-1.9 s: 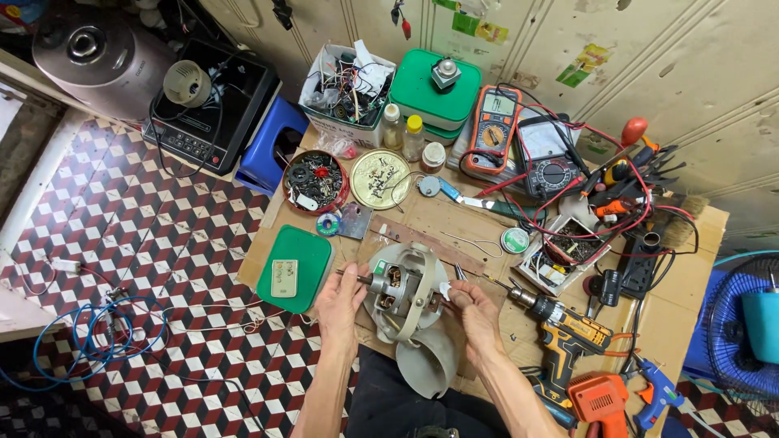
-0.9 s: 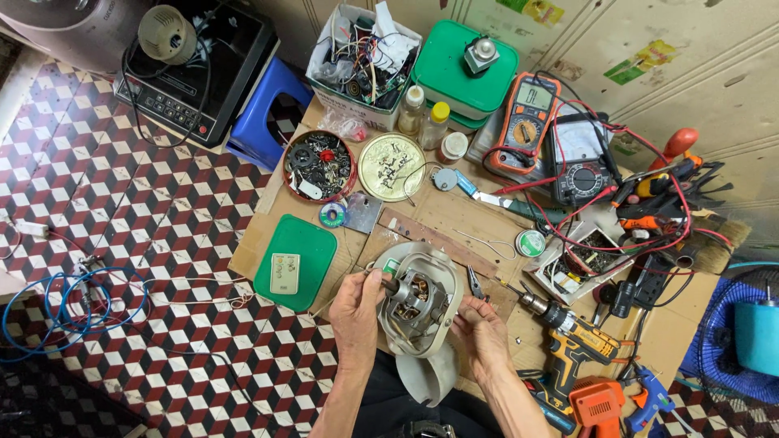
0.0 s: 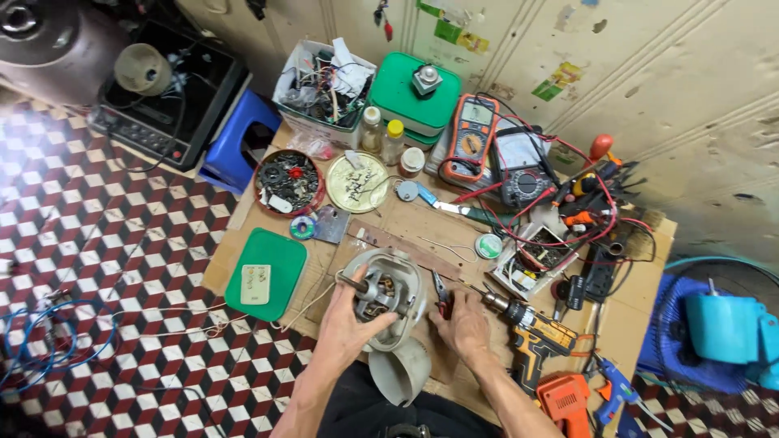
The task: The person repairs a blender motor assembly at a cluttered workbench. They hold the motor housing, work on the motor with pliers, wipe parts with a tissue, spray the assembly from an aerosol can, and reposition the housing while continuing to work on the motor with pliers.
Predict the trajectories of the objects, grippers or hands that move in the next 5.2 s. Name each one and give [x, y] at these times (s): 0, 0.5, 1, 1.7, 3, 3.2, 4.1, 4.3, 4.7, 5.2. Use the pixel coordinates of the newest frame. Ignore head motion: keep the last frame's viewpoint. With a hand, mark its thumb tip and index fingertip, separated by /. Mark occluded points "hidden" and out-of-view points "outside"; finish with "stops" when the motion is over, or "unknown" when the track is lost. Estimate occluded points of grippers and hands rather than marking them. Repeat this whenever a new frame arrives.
grey motor assembly with housing: [382, 297] [373, 298] [370, 306] [370, 306] [369, 292] [365, 293] [364, 289] [369, 288] stops
red-handled long-nose pliers: [442, 296] [478, 317] [415, 348] [398, 374] [306, 321] [306, 319] [364, 330] [365, 332] [346, 319] [360, 328]
left hand: [394, 319]/[363, 266] [391, 319]/[355, 271] [388, 331]/[356, 281] [359, 336]/[361, 286] [338, 290]/[339, 260] [350, 282]/[359, 285] [354, 289]/[374, 273] [357, 289]/[371, 272] stops
right hand: [437, 312]/[452, 293] [480, 317]/[466, 311] [420, 362]/[421, 372] [396, 389]/[377, 367] [324, 321]/[313, 306] [327, 324]/[309, 304] [375, 340]/[364, 368] [364, 348]/[355, 375] [354, 331]/[327, 337] [363, 344]/[341, 364]

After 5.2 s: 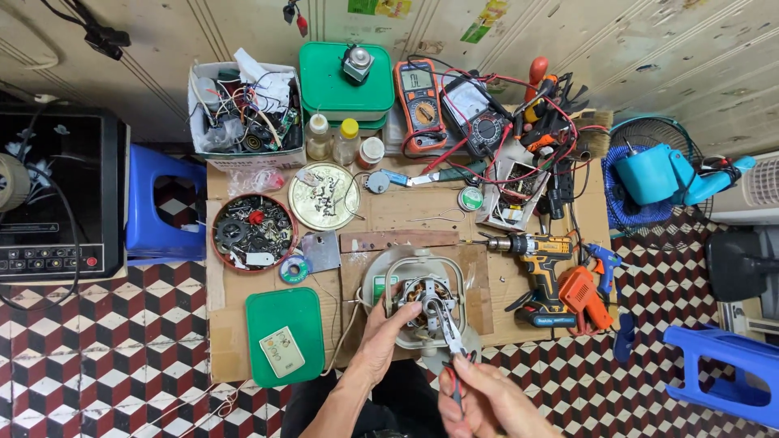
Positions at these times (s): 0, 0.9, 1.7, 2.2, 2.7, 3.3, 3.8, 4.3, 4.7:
grey motor assembly with housing: [419, 299] [418, 300] [416, 295] [394, 295] [396, 300] [413, 298] [419, 301] [411, 295] [411, 295]
red-handled long-nose pliers: [456, 349] [434, 344] [524, 316] [471, 283] [486, 296] [462, 271] [452, 265] stops
left hand: [417, 306]/[406, 283] [404, 303]/[411, 293] [395, 290]/[420, 287] [385, 290]/[405, 295] [380, 292]/[402, 292] [376, 301]/[375, 289] [380, 292]/[379, 289] [381, 293]/[386, 284] [334, 281]/[329, 268]
right hand: [458, 360]/[449, 389] [427, 361]/[422, 382] [531, 327]/[518, 327] [491, 307]/[490, 303] [511, 315]/[505, 318] [490, 295]/[496, 286] [478, 334]/[487, 317] [479, 328]/[479, 312] [503, 305]/[508, 288]

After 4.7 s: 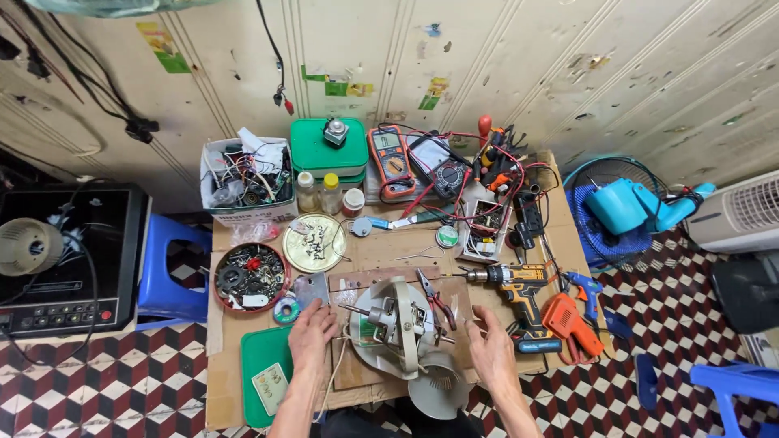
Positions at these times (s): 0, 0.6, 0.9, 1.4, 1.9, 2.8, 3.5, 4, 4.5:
white tissue: [264, 155] [264, 155] [264, 155] [264, 155] [264, 155] [253, 136] [344, 249] [364, 274] [424, 288]
left hand: [321, 312]/[319, 302] [305, 268]/[302, 257] [284, 239]/[280, 229] [204, 285]/[200, 279] [204, 292]/[206, 288] [243, 123]/[240, 126] [283, 242]/[296, 232] [343, 285]/[356, 274] [423, 300]/[423, 291]
right hand: [470, 321]/[476, 307] [453, 298]/[453, 286] [408, 274]/[408, 253] [342, 308]/[345, 277] [323, 320]/[327, 285] unknown

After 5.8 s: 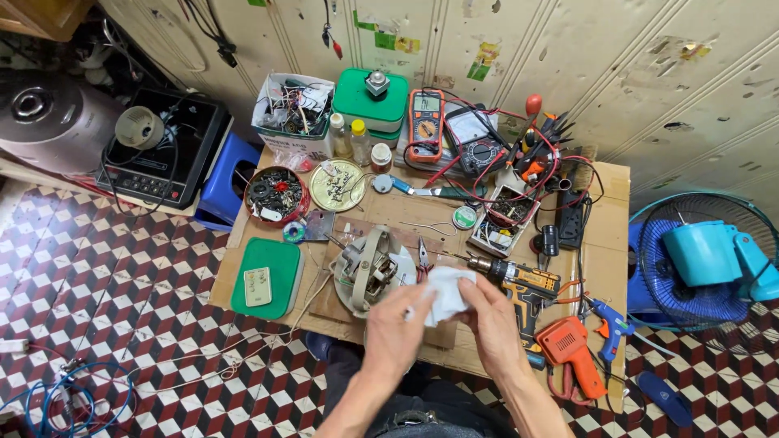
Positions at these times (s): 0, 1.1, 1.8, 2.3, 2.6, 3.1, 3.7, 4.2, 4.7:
white tissue: [446, 292] [383, 299] [389, 297] [389, 295] [392, 286] [428, 335] [416, 293] [420, 292] [401, 258]
left hand: [426, 296]/[425, 289] [326, 257]/[333, 255] [331, 242]/[340, 246] [331, 241]/[338, 247] [332, 243]/[337, 248] [332, 251]/[336, 254] [333, 260]/[339, 261] [333, 264]/[342, 266] [332, 266]/[337, 268]
right hand: [464, 284]/[447, 279] [383, 296]/[388, 287] [388, 294]/[395, 282] [389, 293]/[393, 285] [391, 289]/[396, 278] [441, 321]/[448, 316] [425, 288]/[420, 282] [413, 292]/[411, 289] [402, 276]/[403, 262]

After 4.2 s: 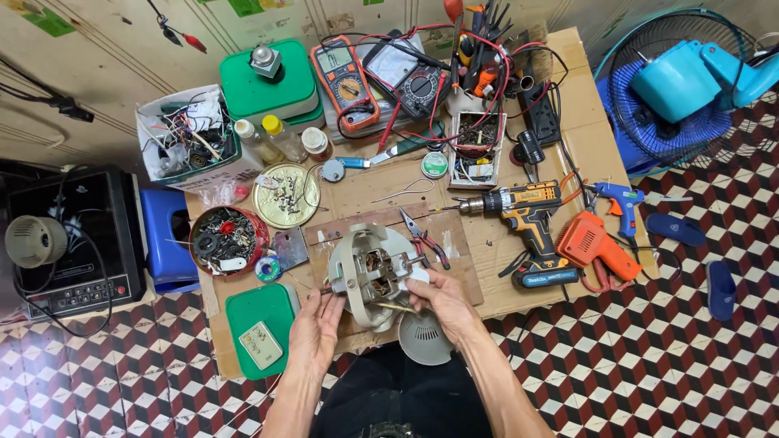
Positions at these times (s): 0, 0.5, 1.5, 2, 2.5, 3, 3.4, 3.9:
white tissue: [416, 276] [380, 262] [398, 257] [391, 275] [378, 271] [380, 271] [381, 280] [392, 268]
left hand: [314, 291]/[324, 288] [314, 294]/[321, 292] [311, 292]/[322, 286] [313, 286]/[323, 282] [311, 288]/[321, 282] [305, 288]/[318, 278] [309, 286]/[319, 283] [246, 254]/[258, 240]
right hand: [411, 284]/[407, 280] [395, 285]/[388, 270] [394, 279]/[395, 268] [392, 279]/[393, 276] [386, 285]/[387, 274] [394, 285]/[394, 285] stops

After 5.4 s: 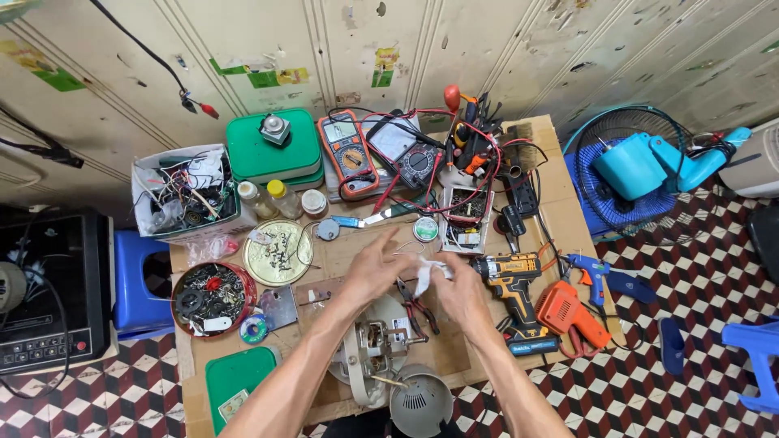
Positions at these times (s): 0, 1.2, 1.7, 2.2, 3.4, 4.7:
red-handled long-nose pliers: [416, 309] [327, 400] [312, 373] [312, 361] [318, 378] [298, 386]
white tissue: [427, 274] [414, 374] [420, 364] [424, 340] [409, 333] [417, 327]
left hand: [412, 256]/[398, 230] [325, 421]/[332, 409] [309, 398]/[298, 370] [307, 384]/[297, 370] [327, 391]/[315, 375] [313, 392]/[307, 409]
right hand: [432, 270]/[430, 261] [405, 344]/[396, 346] [431, 357]/[429, 346] [430, 351]/[431, 331] [414, 338]/[422, 324] [417, 332]/[413, 320]

